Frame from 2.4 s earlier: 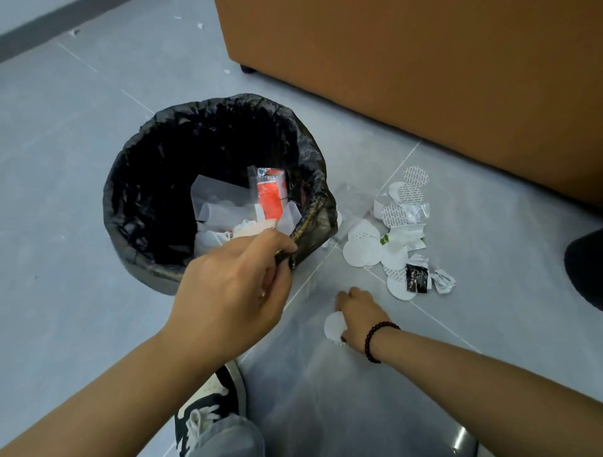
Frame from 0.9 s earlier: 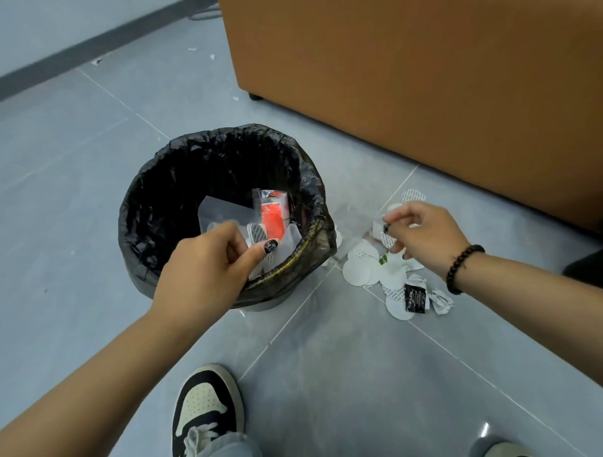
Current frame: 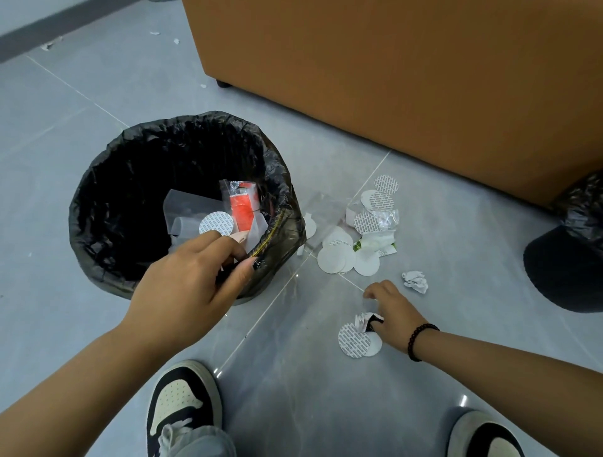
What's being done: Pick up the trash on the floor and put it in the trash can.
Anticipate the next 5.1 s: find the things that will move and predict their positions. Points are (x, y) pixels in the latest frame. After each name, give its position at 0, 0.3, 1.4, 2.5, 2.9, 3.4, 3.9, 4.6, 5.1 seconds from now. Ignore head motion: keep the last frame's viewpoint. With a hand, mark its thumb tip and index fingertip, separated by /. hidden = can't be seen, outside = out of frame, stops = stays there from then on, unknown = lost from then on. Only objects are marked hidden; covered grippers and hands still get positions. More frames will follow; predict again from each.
black wrapper with round seal liners: (361, 335) (352, 332) (302, 230) (215, 231) (215, 243) hidden hidden hidden hidden
crumpled white paper: (415, 282) (415, 282) hidden (395, 297) (369, 301) (370, 303) (371, 306) (343, 285) (334, 300)
bunch of white round seal liners: (367, 262) (367, 262) (367, 262) (367, 262) (368, 263) (363, 277) (369, 311) (338, 301) (334, 314)
pair of printed round seal liners: (334, 259) (334, 259) (334, 259) (334, 259) (334, 259) (334, 259) (334, 259) (319, 277) (317, 277)
green and white wrapper: (376, 244) (376, 244) (376, 244) (376, 244) (376, 244) (372, 252) (366, 262) stops
left hand: (254, 261)/(245, 262) (253, 261)/(244, 262) (272, 261)/(253, 204) (191, 207)/(192, 206) (199, 217)/(198, 201) (247, 268)/(253, 240) (246, 266)/(254, 244) (245, 269)/(254, 245) (241, 276)/(251, 255)
right hand: (373, 319)/(363, 300) (359, 323)/(353, 296) (310, 244)/(316, 225) (397, 301)/(393, 286) (368, 308)/(358, 262) (368, 295)/(356, 255) (371, 312)/(371, 284) (338, 299)/(333, 268) (338, 309)/(332, 293)

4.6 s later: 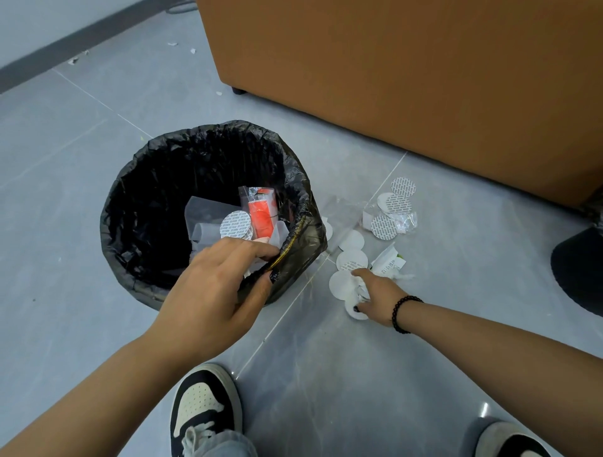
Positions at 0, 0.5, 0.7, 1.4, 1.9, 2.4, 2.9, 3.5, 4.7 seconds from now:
crumpled white paper: (362, 290) (353, 305) (357, 305) (375, 305) (382, 275) (356, 224) (288, 190) (214, 212) hidden
bunch of white round seal liners: (356, 306) (352, 318) (355, 322) (366, 319) (338, 286) (246, 203) (243, 268) hidden hidden
pair of printed round seal liners: (343, 285) (339, 283) (340, 287) (354, 299) (354, 299) (354, 299) (354, 299) (354, 299) (366, 309)
left hand: (267, 276)/(276, 251) (264, 283)/(273, 262) (265, 283)/(274, 262) (263, 285)/(272, 264) (332, 306)/(330, 249) (249, 211)/(248, 198) (207, 233)/(207, 230) (257, 257)/(258, 261) (275, 278)/(267, 283)
right hand: (356, 304)/(351, 272) (356, 314)/(350, 297) (360, 320)/(352, 303) (371, 318)/(370, 304) (342, 313)/(344, 284) (313, 235)/(319, 213) (261, 219)/(268, 199) (351, 227)/(346, 222) (372, 311)/(366, 297)

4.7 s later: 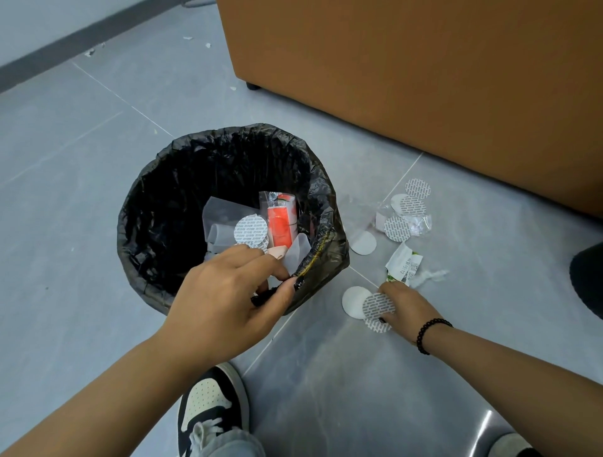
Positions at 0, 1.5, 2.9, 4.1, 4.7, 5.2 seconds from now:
pair of printed round seal liners: (378, 312) (315, 247) (257, 280) hidden hidden hidden
green and white wrapper: (402, 265) hidden (388, 307) (265, 254) (227, 246) (193, 239)
white cotton wisp: (429, 276) hidden (439, 353) (357, 326) (340, 254) (324, 234)
left hand: (294, 278)/(283, 282) (292, 251)/(294, 248) (255, 252)/(260, 236) (282, 235)/(276, 221) (282, 243)/(274, 215) (314, 263)/(301, 229)
right hand: (384, 314)/(378, 300) (328, 243)/(315, 236) (404, 316)/(403, 305) (292, 267)/(294, 270) (343, 224)/(333, 223) (342, 218)/(341, 181)

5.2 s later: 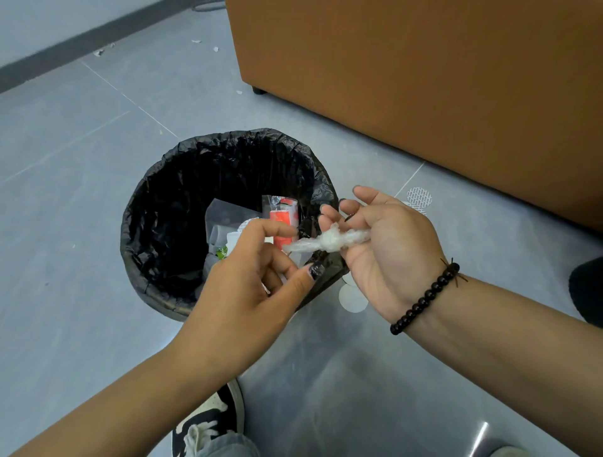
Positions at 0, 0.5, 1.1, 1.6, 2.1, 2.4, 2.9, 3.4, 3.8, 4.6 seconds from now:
trash can with black liner: (231, 223) (231, 223) (241, 221) (196, 226) (175, 222) (176, 223) (180, 224) (180, 224) (184, 224) (187, 219)
white cotton wisp: (328, 241) (265, 218) hidden hidden hidden hidden hidden hidden hidden hidden
bunch of white round seal liners: (352, 294) (352, 294) (353, 285) (353, 288) (351, 278) (350, 279) (332, 261) (329, 281) (319, 293) (300, 200)
round white seal liner: (363, 249) (363, 249) (363, 249) (363, 249) (363, 249) (361, 249) (366, 246) (367, 269) (369, 292) (354, 294)
clear plastic bag: (348, 226) (348, 226) (348, 226) (348, 226) (348, 226) (348, 226) (348, 226) (344, 251) (339, 269) (335, 276)
white paper strip: hidden hidden hidden (329, 256) (329, 256) (329, 256) (328, 275) (327, 295) (325, 314) (315, 289)
left hand: (316, 269)/(304, 235) (248, 243)/(244, 251) (300, 300)/(287, 291) (263, 284)/(249, 288) (240, 282)/(225, 286) (241, 281)/(227, 285) (244, 279)/(227, 284) (245, 281)/(228, 285) (246, 280)/(229, 287) (253, 234)/(257, 217)
right hand: (344, 225)/(344, 188) (377, 210)/(385, 194) (345, 311)/(351, 284) (350, 314)/(360, 280) (348, 288)/(362, 270) (348, 292)/(363, 264) (338, 259)/(338, 263) (333, 288)/(338, 267) (323, 296)/(329, 292) (311, 194)/(321, 174)

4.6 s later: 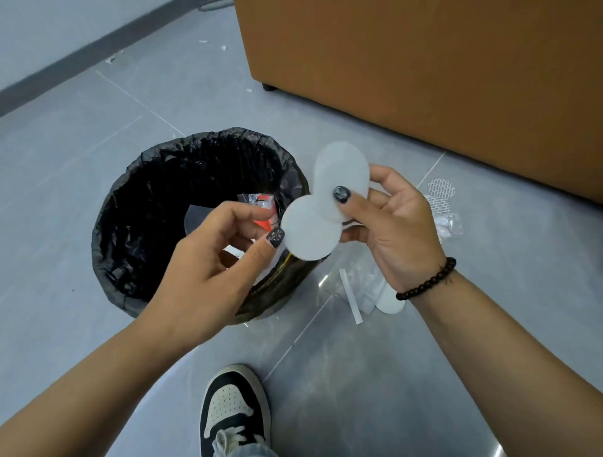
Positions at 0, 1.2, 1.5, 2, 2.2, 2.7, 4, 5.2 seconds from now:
trash can with black liner: (205, 224) (205, 224) (205, 224) (205, 224) (205, 224) (213, 223) (219, 191) (217, 199)
bunch of white round seal liners: (327, 201) (245, 266) stops
round white seal liner: (389, 300) (391, 298) (387, 237) (281, 244) (258, 235) (267, 238) stops
clear wrapper with printed seal liner: (448, 226) (448, 226) (448, 226) (448, 226) (448, 226) (433, 229) (428, 307) (428, 307)
overlapping white and printed seal liners: (436, 205) (436, 205) (436, 205) (436, 205) (436, 205) (436, 205) (420, 206) (415, 272)
left hand: (278, 239)/(280, 220) (253, 245)/(257, 237) (259, 251)/(270, 238) (248, 239)/(258, 221) (225, 239)/(236, 223) (270, 268)/(279, 255) (277, 248)/(278, 237) (274, 257)/(276, 246)
right hand: (336, 192)/(345, 171) (388, 307)/(399, 288) (382, 242)/(391, 233) (287, 254)/(281, 246) (325, 242)/(299, 226) (392, 258)/(411, 240) (423, 215)/(428, 209) (417, 279)/(422, 257)

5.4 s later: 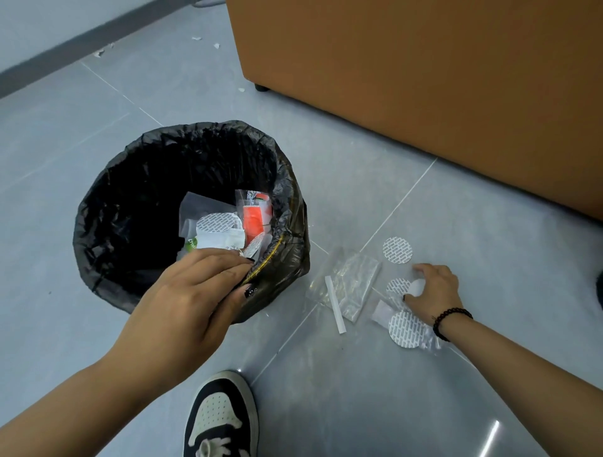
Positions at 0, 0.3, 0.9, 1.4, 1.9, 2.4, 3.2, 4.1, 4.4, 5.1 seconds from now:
trash can with black liner: (191, 220) (190, 231) (207, 216) (208, 219) (211, 224) stops
clear plastic bag: (348, 283) (348, 283) (347, 288) (353, 263) (478, 392) (462, 381) (442, 399) (443, 391) (442, 386) (434, 368)
overlapping white and printed seal liners: (405, 289) (407, 297) (432, 311) (432, 311) hidden hidden hidden hidden hidden hidden
left hand: (246, 287)/(252, 270) (241, 300)/(249, 282) (254, 288)/(257, 271) (243, 293)/(259, 277) (399, 338)/(406, 314) (362, 324)/(366, 304) (352, 328)/(362, 322) (360, 331)/(360, 324) (367, 333)/(361, 337) (369, 339)/(362, 335)
right hand: (408, 295)/(414, 268) (410, 299)/(421, 275) (353, 282)/(378, 264) (376, 249)/(390, 257) (436, 335)/(412, 294) (494, 323)/(454, 298) (467, 340)/(445, 322) (471, 350)/(447, 332) (469, 346)/(456, 345) (455, 349)/(448, 331)

